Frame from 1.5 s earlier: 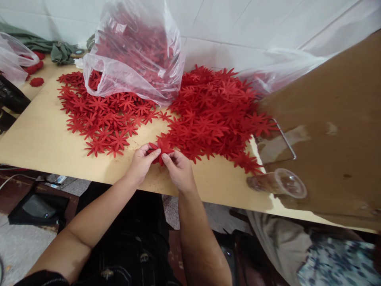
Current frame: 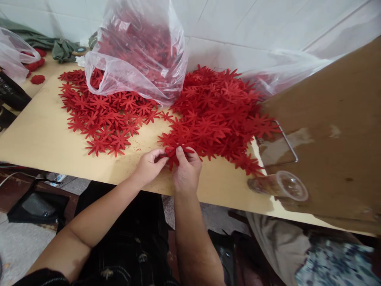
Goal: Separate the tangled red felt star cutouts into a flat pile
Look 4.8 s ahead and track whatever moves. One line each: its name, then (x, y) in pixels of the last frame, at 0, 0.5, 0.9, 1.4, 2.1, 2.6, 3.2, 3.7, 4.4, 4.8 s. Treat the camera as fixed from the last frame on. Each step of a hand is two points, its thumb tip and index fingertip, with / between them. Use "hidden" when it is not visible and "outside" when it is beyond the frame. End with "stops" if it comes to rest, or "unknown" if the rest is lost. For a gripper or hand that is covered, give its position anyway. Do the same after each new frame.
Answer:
stack of red felt star cutouts: (170, 156) (169, 157) (165, 154) (169, 154) (166, 153) (168, 153) (162, 151) (164, 151) (169, 156) (168, 157)
left hand: (169, 159)/(173, 153) (169, 158)/(167, 157) (167, 153)/(163, 153) (174, 157)/(163, 147) (170, 153)/(160, 146) (171, 154)/(163, 147) (168, 151)/(163, 147) (169, 154)/(164, 147) (174, 154)/(165, 156) (175, 151)/(164, 157)
right hand: (178, 147)/(181, 149) (196, 146)/(195, 150) (191, 149)/(189, 157) (172, 156)/(170, 154) (241, 135)/(259, 123) (170, 156)/(170, 153) (195, 149)/(190, 156) (190, 151)/(191, 154) (191, 149)/(187, 158) (191, 156)/(189, 154)

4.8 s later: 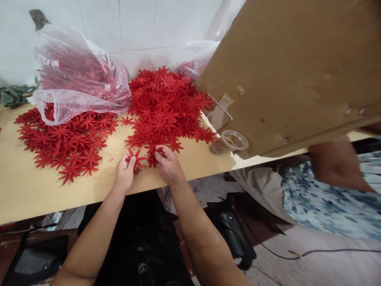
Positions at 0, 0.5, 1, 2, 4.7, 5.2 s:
stack of red felt star cutouts: (136, 160) (136, 158) (141, 156) (129, 154) (134, 155) (133, 158)
red felt star cutout: (153, 155) (149, 155) (151, 154) (184, 147) hidden hidden
left hand: (138, 154)/(133, 162) (138, 155)/(137, 154) (146, 156)/(140, 149) (133, 153)/(126, 151) (129, 154)/(133, 155) (128, 155)/(132, 156)
right hand: (153, 152)/(154, 151) (151, 150)/(150, 151) (143, 162)/(142, 152) (181, 144)/(180, 149) (132, 156)/(133, 151) (147, 147)/(151, 158)

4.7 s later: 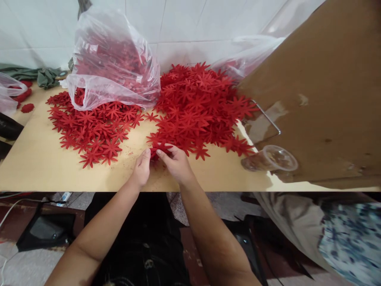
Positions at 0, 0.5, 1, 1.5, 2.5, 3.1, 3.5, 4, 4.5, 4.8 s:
red felt star cutout: hidden (173, 152) (172, 152) (170, 149) (198, 129) hidden hidden hidden hidden hidden
left hand: (152, 149)/(156, 150) (152, 149)/(154, 151) (169, 159)/(160, 151) (161, 156)/(155, 151) (162, 155)/(153, 151) (161, 152)/(154, 150) (157, 150)/(154, 150) (160, 151)/(154, 151) (161, 154)/(154, 151) (162, 154)/(155, 151)
right hand: (156, 151)/(156, 147) (173, 145)/(174, 157) (169, 148)/(168, 154) (167, 147)/(166, 149) (191, 129)/(197, 126) (159, 155)/(160, 152) (165, 149)/(167, 153) (173, 143)/(172, 156) (162, 148)/(162, 147) (170, 144)/(168, 158)

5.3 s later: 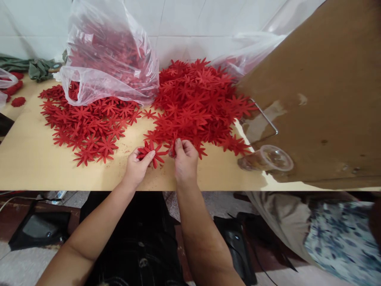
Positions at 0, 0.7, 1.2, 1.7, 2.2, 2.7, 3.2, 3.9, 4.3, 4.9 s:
stack of red felt star cutouts: (152, 154) (148, 152) (145, 150) (147, 152) (149, 154) (154, 150) (150, 151) (163, 160) (163, 157) (157, 154)
red felt star cutout: (176, 147) (160, 153) (163, 154) (211, 130) hidden hidden hidden hidden hidden hidden
red felt star cutout: hidden hidden hidden hidden hidden hidden (172, 150) (173, 148) (189, 140) hidden
left hand: (156, 151)/(149, 151) (152, 150)/(150, 148) (150, 147)/(147, 146) (150, 149)/(144, 149) (155, 151)/(154, 151) (154, 154)/(157, 150) (153, 150)/(151, 152) (166, 160)/(166, 159) (162, 156)/(161, 157) (159, 153)/(159, 153)
right hand: (177, 139)/(175, 149) (157, 147)/(157, 158) (165, 147)/(164, 153) (198, 125)/(213, 113) (148, 158)/(147, 156) (157, 152)/(155, 146) (173, 144)/(173, 157) (175, 143)/(172, 156) (191, 136)/(180, 140) (162, 157)/(161, 151)

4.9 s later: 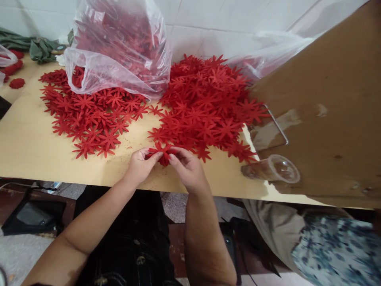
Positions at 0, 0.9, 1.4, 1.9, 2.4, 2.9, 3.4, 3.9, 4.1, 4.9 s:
stack of red felt star cutouts: (162, 153) (155, 151) (156, 153) (157, 151) (151, 145) (155, 147) (154, 147) (153, 148) (154, 148) (158, 153)
red felt star cutout: hidden (174, 154) (181, 153) (165, 163) (175, 159) (173, 157) (175, 154) (180, 148) (179, 147) (174, 151)
left hand: (165, 152)/(164, 152) (160, 149)/(156, 149) (162, 150)/(157, 151) (162, 151)/(160, 148) (150, 142)/(147, 142) (155, 146)/(153, 145) (153, 145)/(154, 143) (155, 146)/(158, 143) (156, 145)/(158, 143) (166, 151)/(158, 154)
right hand: (168, 157)/(166, 150) (173, 152)/(175, 153) (184, 146)/(178, 159) (165, 155)/(165, 165) (173, 151)/(171, 157) (166, 150)/(164, 146) (172, 145)/(172, 157) (178, 143)/(182, 147) (179, 140)/(182, 145) (163, 152)/(164, 147)

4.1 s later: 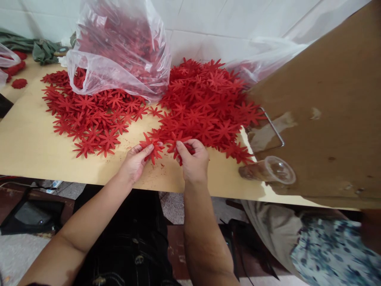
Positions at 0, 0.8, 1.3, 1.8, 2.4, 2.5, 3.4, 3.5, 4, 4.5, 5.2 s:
stack of red felt star cutouts: (152, 148) (157, 153) (159, 155) (161, 154) (162, 153) (162, 153) (156, 144) (156, 145) (156, 152) (158, 152) (161, 147)
red felt star cutout: (177, 147) (172, 151) (198, 140) hidden hidden hidden hidden hidden hidden hidden hidden
red felt star cutout: hidden hidden hidden hidden (184, 148) (183, 149) (182, 152) (182, 152) (177, 155) (170, 158) (169, 160)
left hand: (155, 145)/(157, 143) (164, 151)/(157, 154) (163, 150)/(160, 156) (161, 147)/(160, 154) (161, 150)/(156, 156) (161, 149)/(155, 156) (152, 145)/(149, 148) (152, 143)/(150, 148) (159, 149)/(156, 149) (162, 147)/(158, 152) (154, 144)/(153, 150)
right hand: (177, 141)/(181, 145) (161, 151)/(163, 147) (185, 138)/(204, 122) (164, 152)/(165, 151) (187, 148)/(192, 145) (187, 149)/(193, 146) (181, 148)/(183, 147) (183, 147)/(185, 146) (175, 148)/(176, 146) (165, 154)/(167, 149) (168, 151)/(168, 150)

